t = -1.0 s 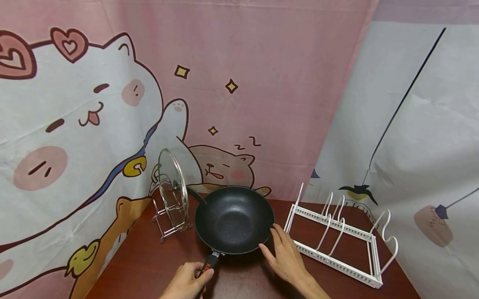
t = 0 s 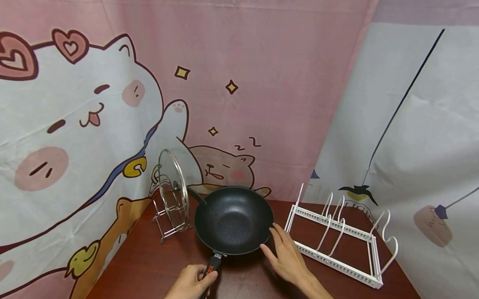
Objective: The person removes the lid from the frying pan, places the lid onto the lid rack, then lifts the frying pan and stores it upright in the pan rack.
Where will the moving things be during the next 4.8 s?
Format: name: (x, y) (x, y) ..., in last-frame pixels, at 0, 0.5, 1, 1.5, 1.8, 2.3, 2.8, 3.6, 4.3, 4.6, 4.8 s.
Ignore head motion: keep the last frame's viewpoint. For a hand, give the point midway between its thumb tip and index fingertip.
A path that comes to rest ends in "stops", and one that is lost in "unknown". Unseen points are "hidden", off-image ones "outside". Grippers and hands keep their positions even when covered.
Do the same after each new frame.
left hand: (221, 279) (223, 280) (224, 280) (225, 281) (227, 281) (228, 282) (229, 284) (235, 285) (237, 285) stops

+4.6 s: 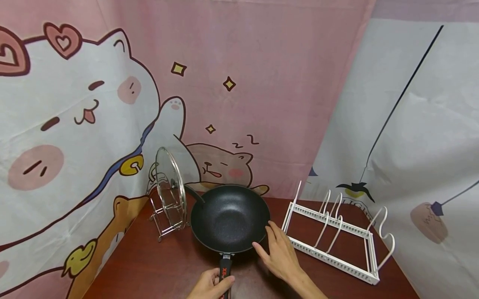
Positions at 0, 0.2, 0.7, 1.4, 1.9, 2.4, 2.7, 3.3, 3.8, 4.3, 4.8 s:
left hand: (237, 282) (238, 281) (241, 281) (245, 281) (247, 281) (249, 281) (250, 280) (246, 279) (245, 279) (245, 280) (244, 285)
right hand: (266, 236) (267, 235) (267, 234) (268, 232) (269, 232) (269, 231) (269, 234) (266, 241) (262, 247) (259, 255) (255, 261)

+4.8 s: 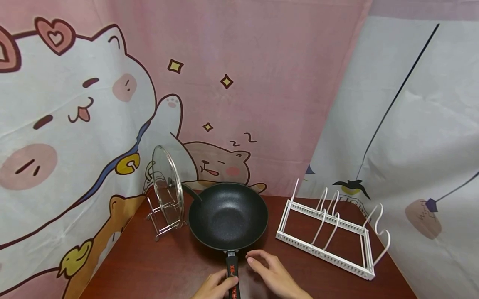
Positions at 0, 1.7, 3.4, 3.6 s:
left hand: (242, 283) (248, 296) unknown
right hand: (253, 259) (235, 261) (224, 258) (223, 259)

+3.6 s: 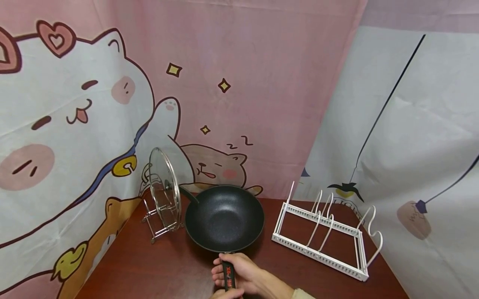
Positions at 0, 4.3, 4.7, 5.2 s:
black frying pan: (225, 220) (237, 211) (239, 209) (241, 206)
right hand: (220, 260) (232, 256) (234, 255) (236, 254)

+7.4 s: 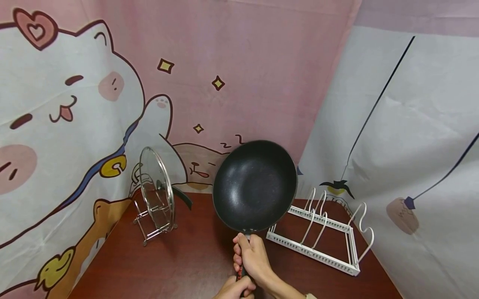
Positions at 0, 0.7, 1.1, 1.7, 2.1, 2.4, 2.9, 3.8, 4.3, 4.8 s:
black frying pan: (254, 187) (260, 185) (264, 183) (270, 180) (273, 179) (275, 178) (278, 176) (285, 172) (290, 170) (296, 167)
left hand: (256, 292) (255, 290) (258, 288) (261, 286) (263, 286) (264, 286) (267, 286) (273, 284) (276, 282) (279, 281)
right hand: (240, 240) (242, 238) (245, 238) (249, 235) (252, 234) (254, 234) (258, 235) (264, 232) (269, 230) (275, 230)

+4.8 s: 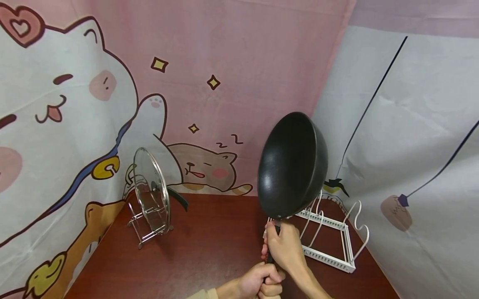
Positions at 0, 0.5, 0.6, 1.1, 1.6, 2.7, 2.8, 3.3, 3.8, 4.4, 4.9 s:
black frying pan: (293, 167) (298, 166) (299, 166) (305, 165) (311, 165) (309, 170) (309, 171) (307, 174) (305, 176) (303, 179) (301, 182)
left hand: (278, 282) (281, 281) (283, 281) (286, 280) (290, 278) (286, 277) (286, 277) (283, 278) (280, 279) (278, 280) (275, 279)
right hand: (272, 230) (277, 232) (279, 233) (283, 230) (288, 230) (287, 232) (286, 233) (285, 234) (283, 235) (281, 238) (279, 238)

